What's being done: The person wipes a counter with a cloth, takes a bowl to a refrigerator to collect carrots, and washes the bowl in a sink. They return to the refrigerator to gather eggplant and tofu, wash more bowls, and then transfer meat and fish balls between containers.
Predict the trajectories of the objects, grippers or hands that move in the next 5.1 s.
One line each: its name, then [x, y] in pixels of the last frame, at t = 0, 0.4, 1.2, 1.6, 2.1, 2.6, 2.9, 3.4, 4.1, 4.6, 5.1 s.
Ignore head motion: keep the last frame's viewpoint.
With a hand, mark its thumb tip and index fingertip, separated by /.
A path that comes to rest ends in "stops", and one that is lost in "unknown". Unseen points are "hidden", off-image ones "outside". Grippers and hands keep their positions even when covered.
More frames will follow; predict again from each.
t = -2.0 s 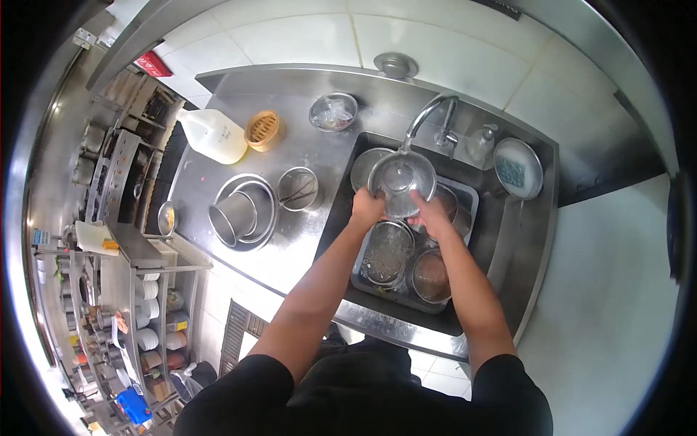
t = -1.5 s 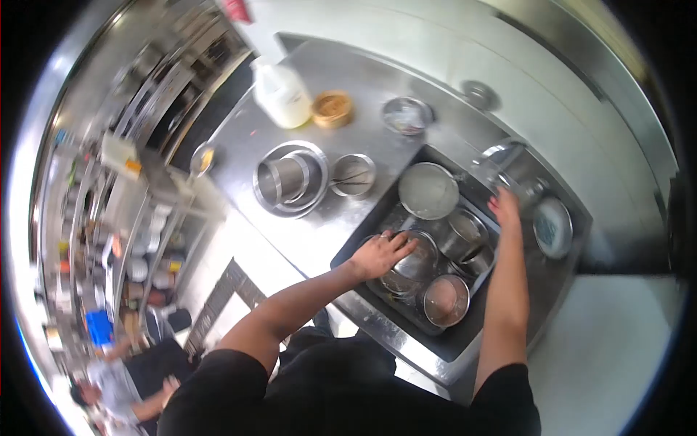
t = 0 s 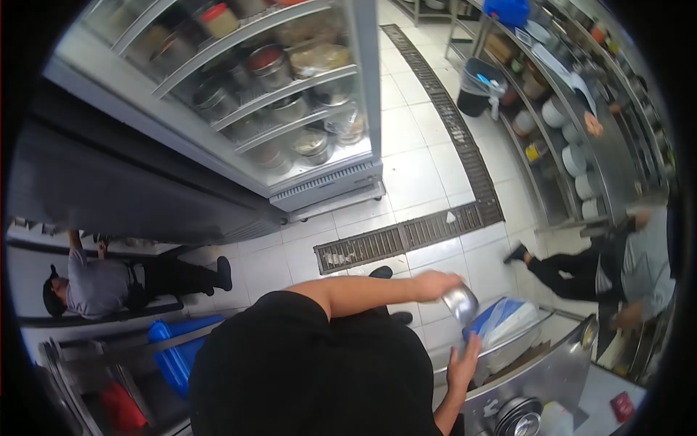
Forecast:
shallow steel bowl: [461, 302] [283, 263] [240, 269] [238, 273] [249, 263] [260, 227] [272, 196] [278, 172] [279, 217] [387, 349] [507, 391]
glass refrigerator door: [267, 93] [267, 93] [219, 64] [205, 60] [324, 134] [480, 144] [445, 152] stops
steel container of red meat: hidden hidden [266, 157] [266, 157] [266, 157] [266, 157] [266, 157] [267, 151] [276, 173] [436, 339] [542, 406]
steel pot for tofu strips: [310, 143] [310, 143] [310, 143] [310, 143] [310, 143] [310, 143] [310, 143] [309, 143] [351, 228] [433, 415] outside
steel pot of fish balls: hidden hidden hidden hidden [310, 156] [310, 156] [310, 156] hidden hidden [415, 413] outside
left hand: [442, 290]/[451, 283] [273, 261]/[270, 255] [236, 274]/[229, 270] [233, 277]/[227, 274] [241, 268]/[239, 266] [246, 231]/[249, 230] [258, 187]/[255, 170] [266, 164]/[266, 158] [267, 202]/[274, 191] [399, 329]/[414, 330] [527, 384]/[533, 384]
right hand: [454, 353]/[474, 337] [430, 285]/[435, 267] [92, 112]/[94, 107] [83, 142]/[81, 141] [152, 347]/[139, 340] [529, 404]/[565, 374] [325, 211]/[337, 198] [316, 148]/[325, 149] [357, 244]/[370, 243] [410, 420]/[419, 416] outside/[434, 435]

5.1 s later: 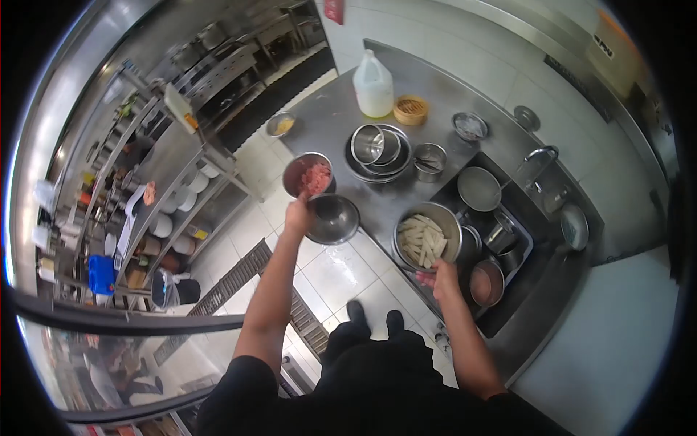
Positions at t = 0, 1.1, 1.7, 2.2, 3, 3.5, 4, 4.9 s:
shallow steel bowl: [331, 219] [336, 179] [406, 177] [423, 169] [447, 198] [440, 203] [436, 209] [413, 229]
steel container of red meat: [308, 178] [329, 130] stops
steel pot for tofu strips: [427, 237] [422, 151] [416, 130] [464, 113] [495, 111] [475, 93] [418, 87] [415, 95]
steel pot of fish balls: [446, 244] hidden hidden hidden [415, 171] stops
left hand: [311, 205]/[310, 194] [316, 177]/[324, 177] [389, 171]/[396, 164] [402, 180]/[407, 164] [434, 215]/[429, 197] [425, 222]/[422, 204] [422, 228]/[417, 210] [389, 222]/[399, 225]
right hand: [432, 261]/[426, 257] [442, 153]/[442, 151] [427, 156]/[428, 159] [474, 148]/[477, 154] [513, 125]/[517, 127] [489, 105]/[493, 106] [433, 86]/[432, 89] [435, 214]/[433, 210]

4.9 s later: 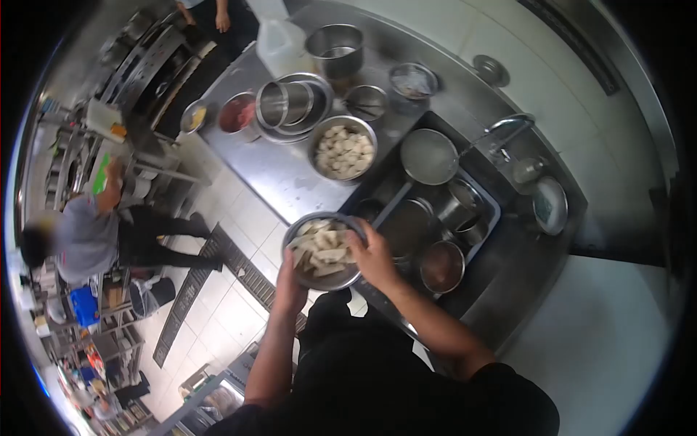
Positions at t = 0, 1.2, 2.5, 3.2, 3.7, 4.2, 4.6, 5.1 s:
shallow steel bowl: [325, 251] [239, 228] [248, 170] stops
small steel pot: [470, 231] [470, 231] [473, 252] [477, 247] [478, 239] [512, 229] [460, 232] [405, 227]
left hand: [291, 248]/[311, 240] [214, 234]/[232, 226] [239, 200]/[250, 205] [250, 235]/[257, 240] [266, 260]/[267, 265] [280, 285]/[278, 285] [266, 300]/[267, 302] [251, 326]/[254, 327]
right hand: [350, 230]/[350, 219] [344, 274]/[354, 263] [486, 250]/[490, 253] [492, 258]/[490, 263] [500, 262]/[486, 260] [519, 265]/[499, 255] [468, 250]/[458, 254] [394, 238]/[395, 236]

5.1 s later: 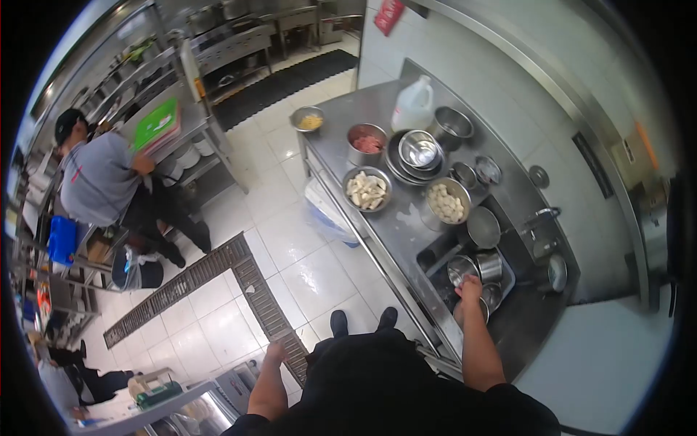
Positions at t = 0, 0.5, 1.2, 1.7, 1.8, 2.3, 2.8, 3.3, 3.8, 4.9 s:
glass refrigerator door: [180, 416] [180, 416] [180, 416] [180, 416] [180, 416] outside outside outside [133, 365] [115, 311]
left hand: [285, 339]/[286, 342] [293, 350]/[296, 355] [294, 411]/[294, 415] unknown
right hand: [463, 275]/[463, 274] [401, 253]/[400, 247] [353, 288]/[348, 283] [291, 343]/[289, 340] [282, 366]/[278, 363] [274, 380]/[272, 377] [300, 367]/[297, 364] [290, 407]/[261, 402] [322, 332]/[312, 323] [503, 248]/[509, 240]

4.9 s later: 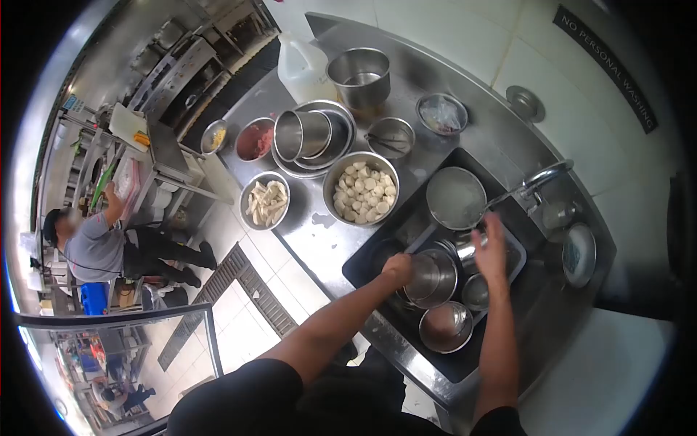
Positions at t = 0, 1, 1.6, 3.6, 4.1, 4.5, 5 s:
small steel pot: [429, 277] [496, 223] [501, 226] hidden [408, 316] [421, 313] [441, 276]
large steel pot for eggplant: hidden hidden hidden outside outside outside [222, 416]
left hand: [409, 270]/[406, 260] [498, 176]/[502, 189] [482, 218]/[476, 214] outside outside outside [230, 432]/[226, 428]
right hand: [475, 236]/[487, 219] [533, 227]/[519, 220] [530, 253]/[533, 245] [361, 359]/[369, 355] [397, 337]/[402, 335] [430, 353]/[438, 349] [436, 312]/[445, 306]

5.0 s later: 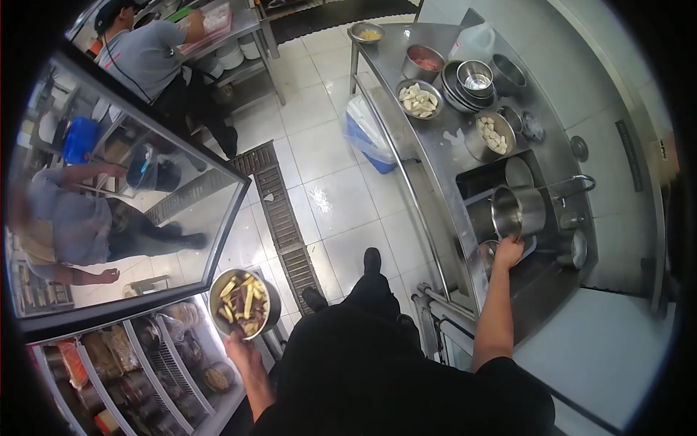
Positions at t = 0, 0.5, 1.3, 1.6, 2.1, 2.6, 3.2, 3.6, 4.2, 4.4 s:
small steel pot: [517, 211] [464, 169] [482, 163] [482, 163] [482, 163] [482, 163] [482, 163] [474, 162] [453, 186] [389, 225]
large steel pot for eggplant: [244, 304] [323, 238] [506, 140] [504, 138] [498, 141] [509, 140] [522, 142] [537, 207] hidden hidden
left hand: [239, 333]/[233, 327] [299, 264]/[293, 265] [472, 120]/[472, 120] [468, 111]/[477, 119] [461, 117]/[463, 115] [482, 136]/[476, 124] [499, 123]/[483, 115] [448, 160]/[440, 163] [422, 189]/[416, 186] [364, 236]/[358, 235]
right hand: [510, 234]/[512, 235] [476, 184]/[472, 196] [514, 170]/[514, 161] [509, 165]/[531, 158] [499, 163]/[529, 160] [508, 170]/[522, 167] [527, 165]/[520, 162] [526, 221]/[519, 218] [492, 199]/[485, 194] [427, 216]/[428, 218]

